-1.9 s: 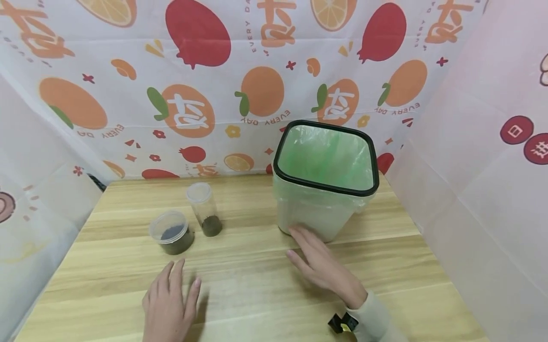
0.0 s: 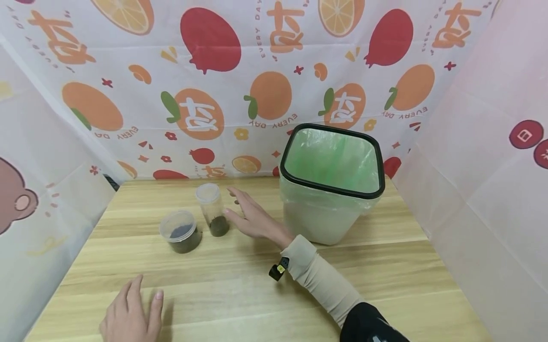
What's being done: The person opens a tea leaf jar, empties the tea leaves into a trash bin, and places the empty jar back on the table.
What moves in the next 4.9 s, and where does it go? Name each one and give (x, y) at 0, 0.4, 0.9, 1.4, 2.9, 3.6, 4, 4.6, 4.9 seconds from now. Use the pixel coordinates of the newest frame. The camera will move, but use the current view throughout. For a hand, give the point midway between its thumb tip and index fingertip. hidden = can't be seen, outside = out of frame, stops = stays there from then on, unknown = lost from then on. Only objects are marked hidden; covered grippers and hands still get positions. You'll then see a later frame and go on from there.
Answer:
tall clear plastic jar: (213, 212) (213, 212) (213, 210) (213, 210) (228, 205) (233, 207) (240, 210) (245, 215) (249, 218)
translucent round jar lid: (208, 193) (208, 193) (208, 192) (207, 192) (224, 186) (232, 188) (240, 190) (246, 196) (250, 199)
clump of dark tea leaves: (219, 226) (219, 226) (217, 227) (218, 226) (230, 221) (235, 224) (240, 227) (244, 232) (247, 235)
left hand: (132, 283) (128, 285) (129, 283) (134, 281) (167, 256) (190, 245) (201, 242) (214, 238) (222, 235)
right hand: (209, 197) (196, 195) (192, 192) (194, 194) (208, 188) (216, 190) (223, 194) (229, 200) (234, 202)

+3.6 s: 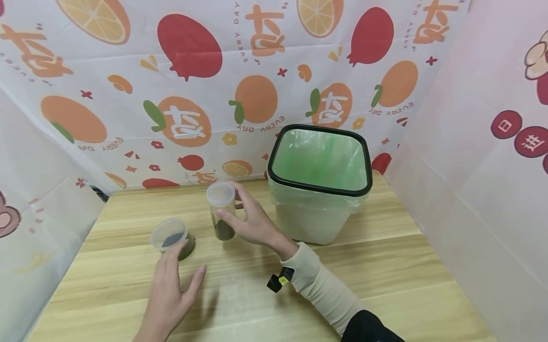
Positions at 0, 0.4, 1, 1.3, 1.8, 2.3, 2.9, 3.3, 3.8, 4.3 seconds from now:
tall clear plastic jar: (223, 213) (230, 216) (235, 221) (239, 224) (245, 225) (254, 229) (260, 233) (265, 237) (267, 242) (266, 243)
translucent round jar lid: (220, 194) (228, 196) (234, 202) (239, 204) (247, 205) (257, 211) (267, 214) (272, 219) (280, 225) (286, 226)
clump of dark tea leaves: (225, 230) (230, 233) (235, 239) (238, 241) (243, 242) (250, 245) (256, 248) (259, 251) (257, 253) (250, 256)
left hand: (179, 255) (191, 251) (204, 245) (212, 243) (222, 239) (235, 240) (247, 238) (253, 242) (251, 248) (245, 246)
right hand: (204, 197) (211, 201) (217, 206) (222, 208) (230, 210) (241, 214) (251, 217) (257, 224) (259, 228) (264, 227)

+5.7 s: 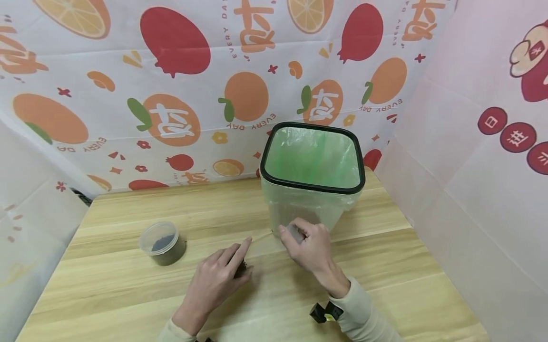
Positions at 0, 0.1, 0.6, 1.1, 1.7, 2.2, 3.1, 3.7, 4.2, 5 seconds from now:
translucent round jar lid: (293, 235) (293, 235) (292, 235) (293, 238) (293, 246) (291, 241) (289, 242) (289, 239) (287, 238) (291, 248)
left hand: (235, 253) (236, 253) (234, 256) (233, 259) (239, 265) (237, 262) stops
right hand: (270, 235) (271, 236) (270, 237) (270, 238) (270, 242) (271, 240) (273, 235) (268, 238) (265, 238) (274, 255)

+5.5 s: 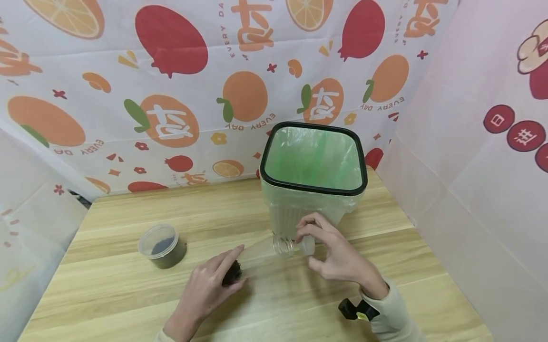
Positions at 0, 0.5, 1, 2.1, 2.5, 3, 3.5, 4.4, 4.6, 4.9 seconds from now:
tall clear plastic jar: (258, 257) (255, 256) (252, 253) (246, 243) (243, 238) (232, 229) (233, 201) (248, 180) (251, 179) (252, 177)
translucent round jar lid: (307, 245) (314, 251) (316, 260) (314, 265) (319, 269) stops
clump of dark tea leaves: (231, 273) (229, 269) (226, 267) (221, 258) (216, 257) (205, 251) (203, 224) (214, 201) (216, 196) (219, 192)
left hand: (229, 265) (226, 261) (219, 262) (216, 253) (212, 251) (200, 242) (199, 216) (220, 193) (221, 190) (220, 186)
right hand: (290, 251) (292, 256) (297, 262) (297, 263) (302, 256) (312, 248) (334, 234) (338, 193) (330, 189) (317, 184)

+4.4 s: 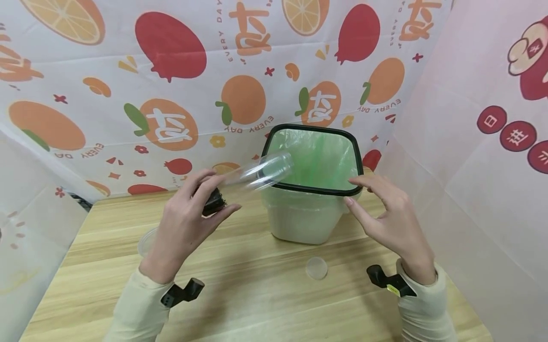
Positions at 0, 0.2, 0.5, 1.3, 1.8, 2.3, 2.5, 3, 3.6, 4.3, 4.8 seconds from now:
tall clear plastic jar: (246, 181) (249, 180) (250, 178) (254, 173) (256, 171) (255, 169) (256, 168) (259, 168) (259, 164) (258, 161) (263, 156)
clump of dark tea leaves: (213, 201) (214, 197) (217, 193) (229, 180) (259, 173) (276, 172) stops
left hand: (218, 194) (220, 191) (219, 187) (220, 179) (223, 173) (227, 170) (230, 168) (235, 165) (232, 162) (202, 180) (205, 199)
right hand: (334, 193) (327, 189) (314, 184) (322, 183) (327, 182) (319, 183) (307, 180) (269, 174) (256, 169) stops

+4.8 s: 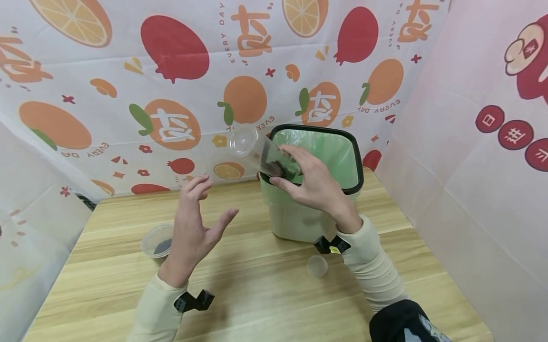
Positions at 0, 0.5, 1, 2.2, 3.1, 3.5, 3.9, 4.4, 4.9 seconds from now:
tall clear plastic jar: (264, 154) (266, 149) (269, 144) (292, 138) (296, 132) (293, 130) (285, 131) (280, 133) (256, 160)
left hand: (207, 195) (203, 206) (202, 210) (200, 215) (196, 217) (193, 216) (192, 215) (190, 216) (188, 217)
right hand: (260, 164) (261, 163) (262, 162) (273, 155) (277, 151) (275, 148) (276, 149) (274, 153) (267, 164)

